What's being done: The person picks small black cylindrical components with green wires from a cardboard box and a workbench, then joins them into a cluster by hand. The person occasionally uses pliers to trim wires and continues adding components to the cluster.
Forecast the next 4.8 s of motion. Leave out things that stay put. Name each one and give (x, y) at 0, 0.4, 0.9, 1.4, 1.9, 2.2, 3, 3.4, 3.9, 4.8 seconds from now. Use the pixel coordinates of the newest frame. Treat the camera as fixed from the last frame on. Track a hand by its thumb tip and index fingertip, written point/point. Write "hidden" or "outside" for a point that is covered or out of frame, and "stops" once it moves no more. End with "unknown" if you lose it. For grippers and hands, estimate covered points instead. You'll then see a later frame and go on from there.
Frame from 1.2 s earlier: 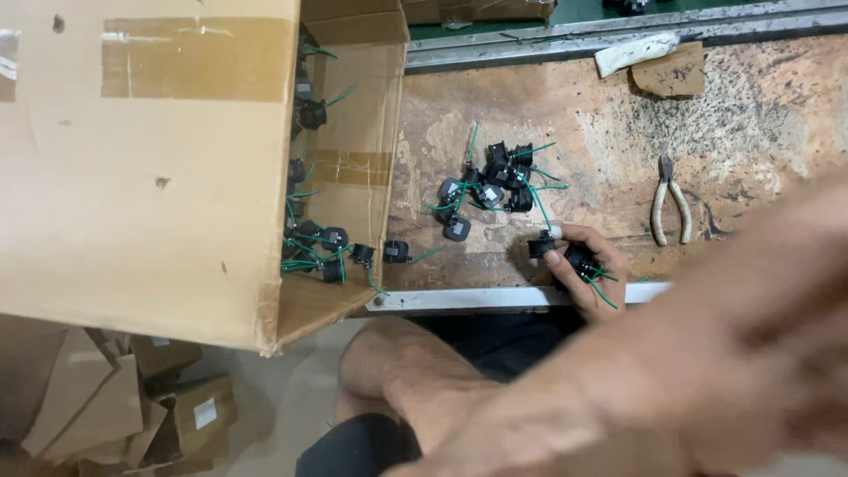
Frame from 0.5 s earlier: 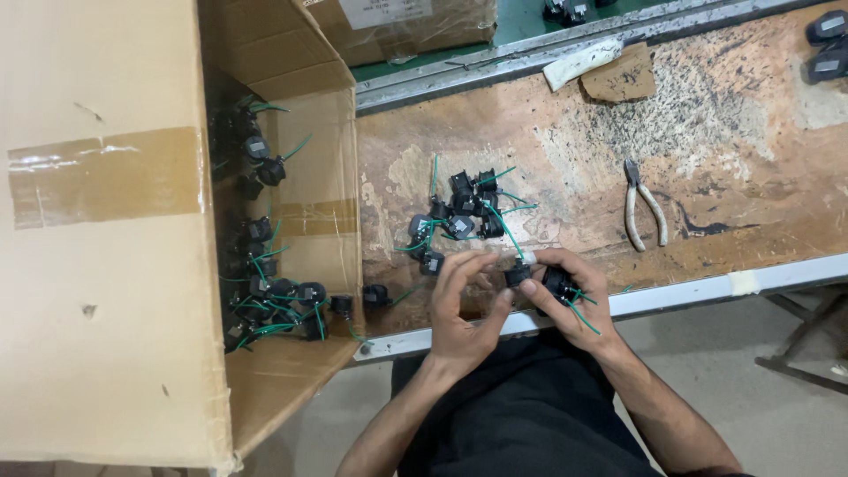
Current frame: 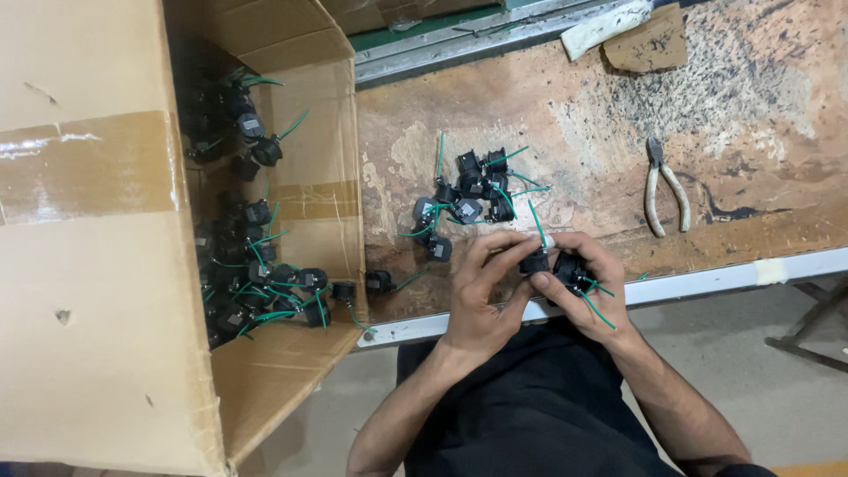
bunch of black components with green wires: (559, 268) (572, 266) (576, 271) (570, 260) (573, 276) (571, 290) (567, 292) (569, 288) (568, 272) (764, 193)
black cylindrical component with green wire: (501, 209) (501, 209) (523, 232) (533, 249) (544, 254) (547, 262) (546, 264) (543, 262) (502, 251) (494, 240)
left hand: (535, 280)/(534, 239) (510, 253)/(497, 212) (537, 248)/(517, 226) (535, 271)/(535, 247) (537, 273)/(532, 236) (554, 275)/(535, 235) (540, 278)/(532, 241) (530, 279)/(527, 241) (506, 268)/(478, 234) (498, 256)/(470, 223)
right hand: (537, 277)/(545, 246) (560, 272)/(569, 243) (547, 282)/(559, 263) (541, 269)/(554, 235) (555, 266)/(548, 238) (566, 267)/(544, 250) (554, 280)/(542, 258) (545, 283)/(540, 260) (534, 261)/(539, 245) (730, 199)/(749, 169)

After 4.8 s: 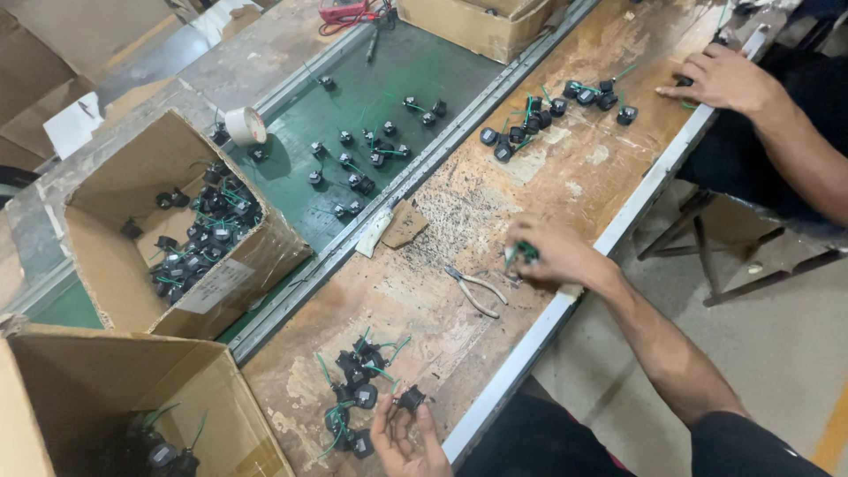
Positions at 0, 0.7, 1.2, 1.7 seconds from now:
bunch of black components with green wires: (522, 254) (543, 181) stops
black cylindrical component with green wire: (412, 399) (406, 442) stops
left hand: (424, 409)/(385, 399) (405, 427)/(399, 420) (403, 422)/(395, 417) (394, 423)/(386, 415)
right hand: (519, 265)/(512, 244) (425, 408)/(422, 393) (423, 418)/(415, 402) (425, 420)/(417, 406)

